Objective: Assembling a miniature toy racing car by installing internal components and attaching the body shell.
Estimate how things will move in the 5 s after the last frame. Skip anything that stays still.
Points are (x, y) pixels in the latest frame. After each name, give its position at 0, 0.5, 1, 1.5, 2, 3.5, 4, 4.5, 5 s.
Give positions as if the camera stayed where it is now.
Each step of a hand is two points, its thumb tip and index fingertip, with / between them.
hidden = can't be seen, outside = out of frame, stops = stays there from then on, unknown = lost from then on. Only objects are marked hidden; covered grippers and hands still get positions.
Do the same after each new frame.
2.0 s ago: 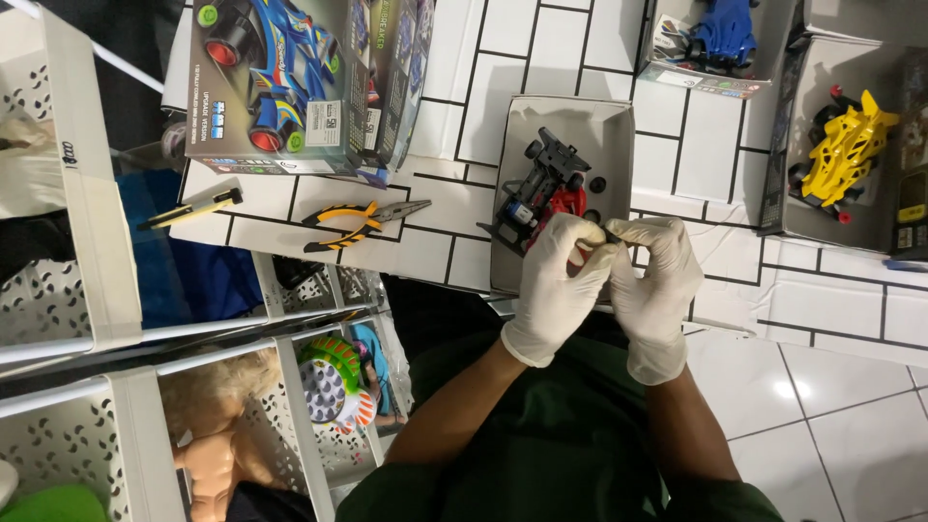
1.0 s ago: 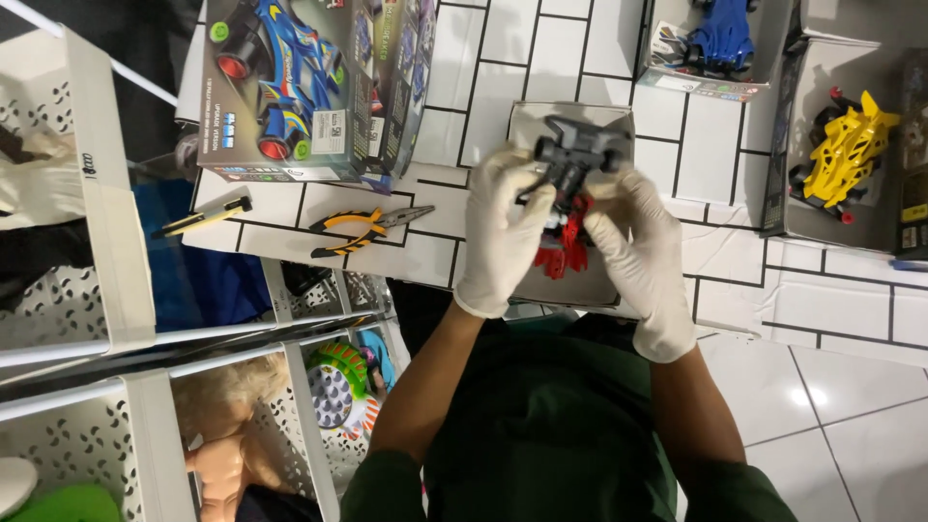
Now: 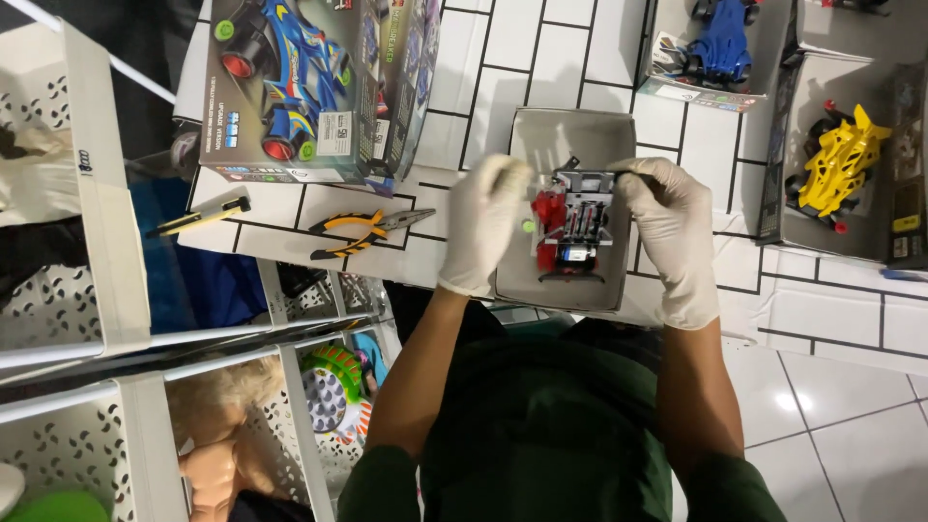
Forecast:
black toy car chassis: (580, 220) (564, 197) (564, 197) (564, 197) (564, 197) (564, 197) (564, 197) (570, 216) (588, 218)
left hand: (523, 171)/(528, 171) (578, 214)/(574, 210) (594, 226)/(587, 220) (570, 223)/(583, 207) (572, 227)/(575, 210) (588, 238)/(574, 232) (600, 232)/(591, 224) (554, 195)/(531, 171) (590, 225)/(545, 167)
right hand: (607, 181)/(612, 172) (574, 218)/(582, 204) (595, 221)/(608, 221) (634, 201)/(621, 197) (561, 258)/(569, 247) (575, 240)/(587, 236) (610, 223)/(614, 221) (591, 239)/(592, 208) (591, 229)/(618, 216)

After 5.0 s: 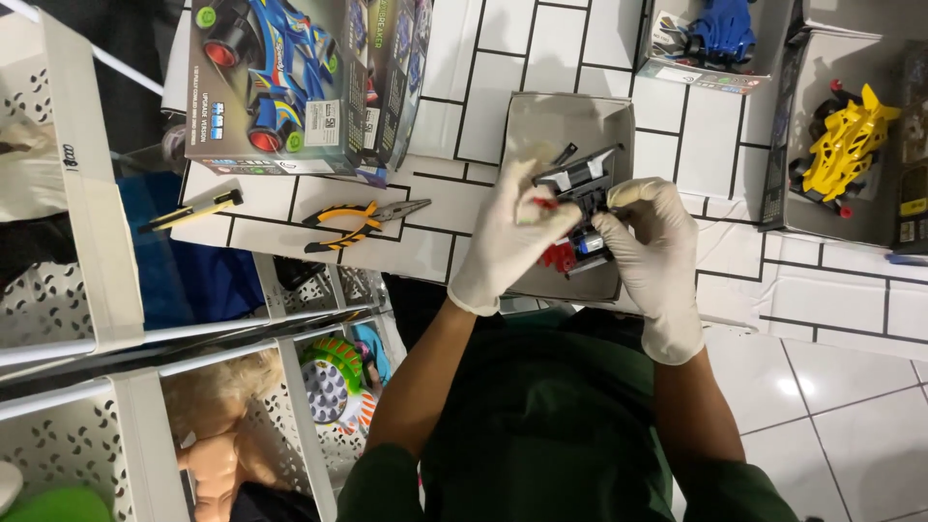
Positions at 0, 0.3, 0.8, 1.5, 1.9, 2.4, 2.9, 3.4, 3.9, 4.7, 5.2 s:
black toy car chassis: (584, 206) (543, 182) (535, 184) (570, 166) (566, 145) (570, 153) (577, 158) (579, 152) (603, 167) (558, 168) (545, 164)
small blue and silver motor: (590, 245) (568, 214) (570, 215) hidden hidden hidden hidden hidden hidden (635, 215) (609, 205)
left hand: (586, 213)/(540, 153) (551, 196)/(541, 185) (549, 194)/(536, 183) (572, 170)/(567, 156) (571, 162)/(560, 148) (564, 156)/(566, 147) (572, 166)/(574, 160) (573, 163)/(574, 146) (586, 174)/(593, 147) (545, 158)/(523, 126) (397, 234)/(399, 202)
right hand: (587, 217)/(615, 203) (569, 219)/(606, 179) (553, 220)/(585, 214) (623, 205)/(611, 205) (590, 202)/(582, 175) (572, 213)/(576, 206) (570, 210)/(580, 206) (575, 205)/(591, 214) (623, 197)/(610, 192) (620, 217)/(621, 208) (599, 210)/(603, 194)

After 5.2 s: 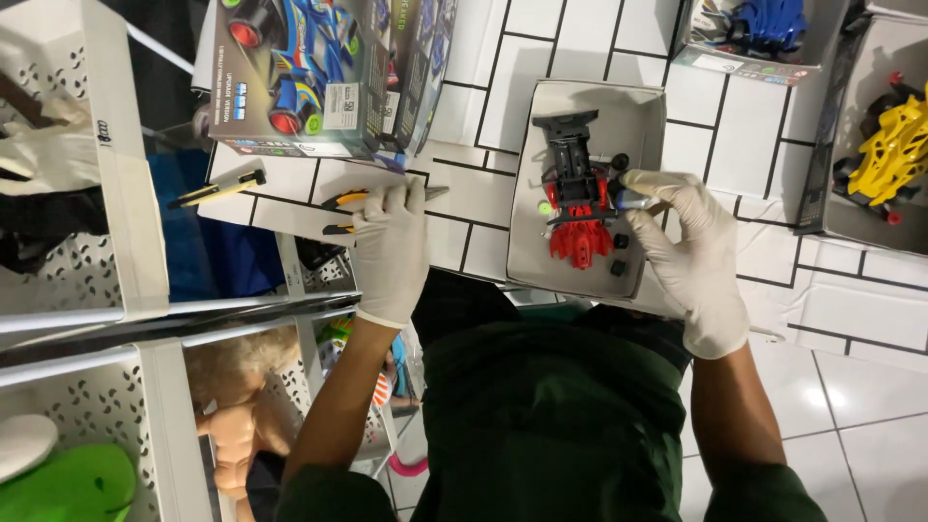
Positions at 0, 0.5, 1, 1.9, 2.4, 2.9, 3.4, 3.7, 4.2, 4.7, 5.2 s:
black toy car chassis: (573, 167) (573, 167) (573, 167) (573, 167) (573, 167) (573, 167) (573, 167) (573, 167) (573, 167) (565, 156) (619, 138)
orange-handled pliers: (370, 206) (412, 232) (550, 241) (642, 231) (641, 231) (637, 239) (616, 251) (721, 223) (567, 243) (452, 184) (452, 174)
small blue and silver motor: (634, 203) (641, 211) (590, 193) (556, 170) (556, 182) (559, 204) (566, 241) (569, 259) (573, 283) stops
left hand: (416, 222)/(419, 190) (412, 222)/(425, 193) (592, 199)/(590, 192) (547, 174)/(557, 155) (569, 189)/(568, 166) (598, 199)/(596, 162) (579, 168)/(591, 173) (607, 241)/(597, 227) (545, 203)/(564, 194) (471, 184)/(456, 160) (478, 195)/(451, 151)
right hand: (623, 207)/(628, 191) (629, 217)/(648, 204) (591, 240)/(625, 214) (641, 257)/(655, 271) (639, 257)/(654, 263) (640, 267)/(663, 278) (613, 281)/(629, 288) (700, 245)/(708, 267) (574, 285)/(593, 265) (592, 218)/(589, 197) (655, 179)/(664, 171)

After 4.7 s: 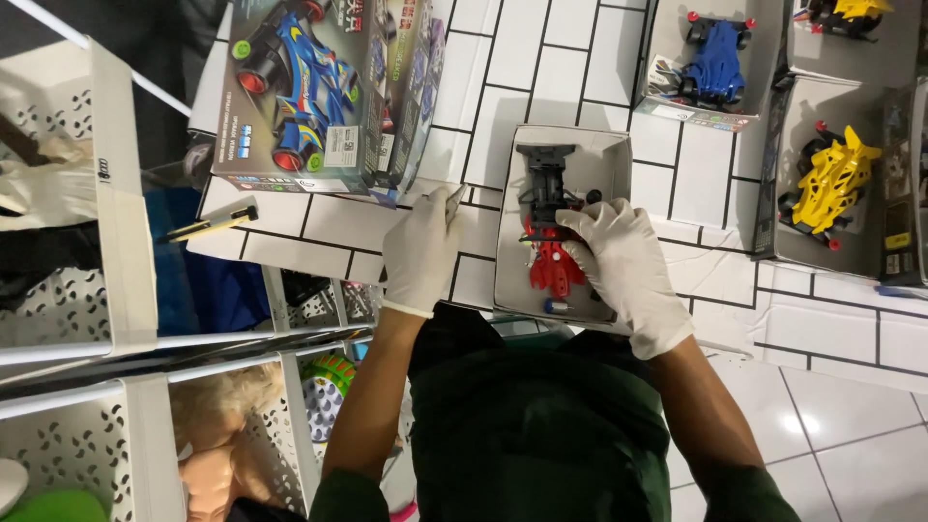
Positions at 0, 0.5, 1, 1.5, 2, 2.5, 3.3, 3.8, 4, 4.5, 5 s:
black toy car chassis: (547, 191) (595, 175) (556, 209) (579, 212) (579, 215) (573, 222) (575, 225) (573, 226) (564, 225) stops
orange-handled pliers: (442, 218) (443, 209) (428, 232) stops
left hand: (459, 218)/(446, 196) (467, 228)/(441, 188) (540, 201)/(545, 159) (574, 233)/(568, 196) (593, 223)/(578, 183) (574, 215)/(562, 187) (576, 205)/(567, 173) (562, 208)/(552, 179) (539, 214)/(535, 186) (540, 222)/(541, 200) (542, 220)/(544, 199)
right hand: (572, 249)/(569, 229) (628, 211)/(635, 204) (557, 289)/(560, 280) (578, 212)/(596, 193) (568, 223)/(576, 194) (567, 216)/(570, 193) (571, 208)/(572, 193) (561, 206)/(561, 180) (597, 197)/(591, 178) (588, 207)/(583, 195) (604, 205)/(607, 184)

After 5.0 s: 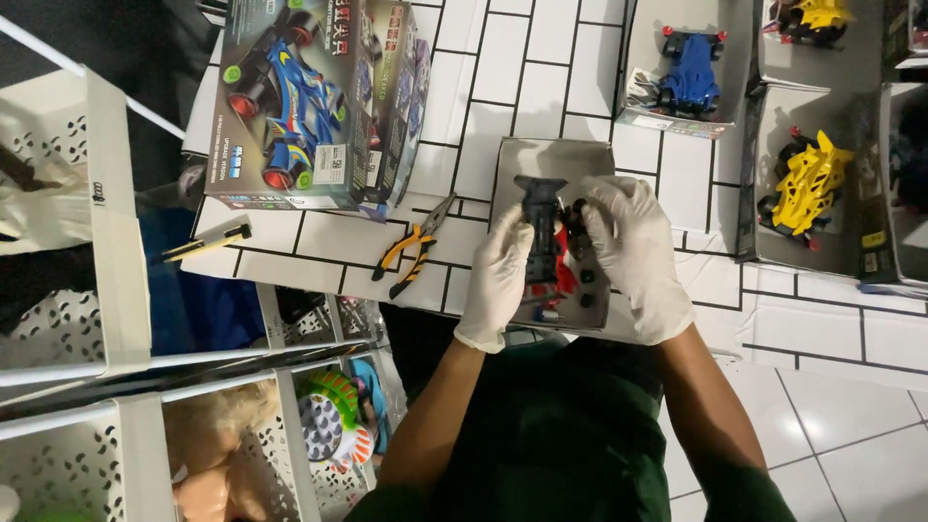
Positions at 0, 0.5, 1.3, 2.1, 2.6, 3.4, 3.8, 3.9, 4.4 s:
black toy car chassis: (541, 232) (560, 216) (554, 235) (554, 235) (554, 235) hidden hidden hidden hidden
gray cardboard tray with red car shell: (551, 233) (551, 233) (550, 239) (536, 238) (519, 281) hidden hidden hidden hidden
printed box lid with blue race car: hidden hidden hidden (570, 153) (581, 108) (541, 188) (543, 194) (544, 194) (542, 185)
left hand: (526, 228)/(528, 207) (528, 231)/(505, 185) (517, 256)/(488, 208) (453, 280)/(456, 243) (439, 308)/(450, 278) (487, 281)/(467, 216) (489, 276)/(484, 233) (491, 277)/(487, 234) (544, 291)/(580, 242)
right hand: (586, 212)/(587, 191) (580, 191)/(579, 170) (567, 163)/(571, 153) (598, 85)/(579, 103) (656, 46)/(663, 43) (563, 281)/(565, 255) (561, 288)/(558, 262) (561, 288)/(556, 258) (568, 290)/(597, 253)

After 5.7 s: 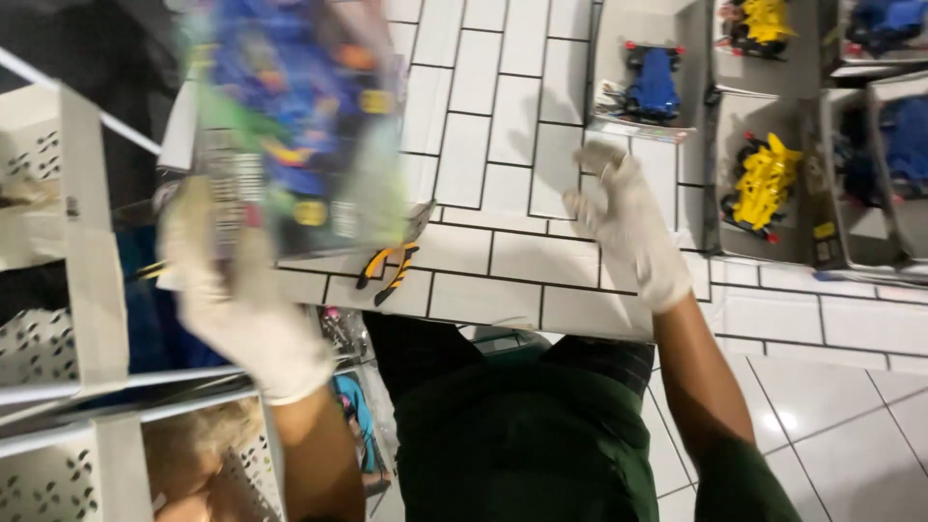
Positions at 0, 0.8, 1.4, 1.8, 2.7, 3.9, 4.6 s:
printed box lid with blue race car: (294, 123) (233, 125) stops
gray cardboard tray with sticker sheet: (648, 67) (567, 192) (559, 217) stops
blue toy race car: (652, 83) (652, 83) (563, 239) (549, 237) (549, 234) (552, 207) (545, 194)
small red roller: hidden (608, 159) (597, 181) (591, 194) (576, 202) stops
small red roller: hidden (559, 148) (543, 195) (535, 194) (544, 189) (595, 205) (602, 200)
left hand: (262, 221)/(207, 187) (402, 262)/(408, 234) (524, 299)/(509, 258) (552, 246)/(541, 214) (555, 239)/(542, 225) (566, 213)/(547, 195) (551, 187)/(529, 175)
right hand: (571, 202)/(589, 151) (564, 254)/(553, 228) (557, 235)/(569, 184) (551, 222)/(567, 172) (586, 203)/(579, 194) (598, 212)/(603, 198) (567, 246)/(575, 245)

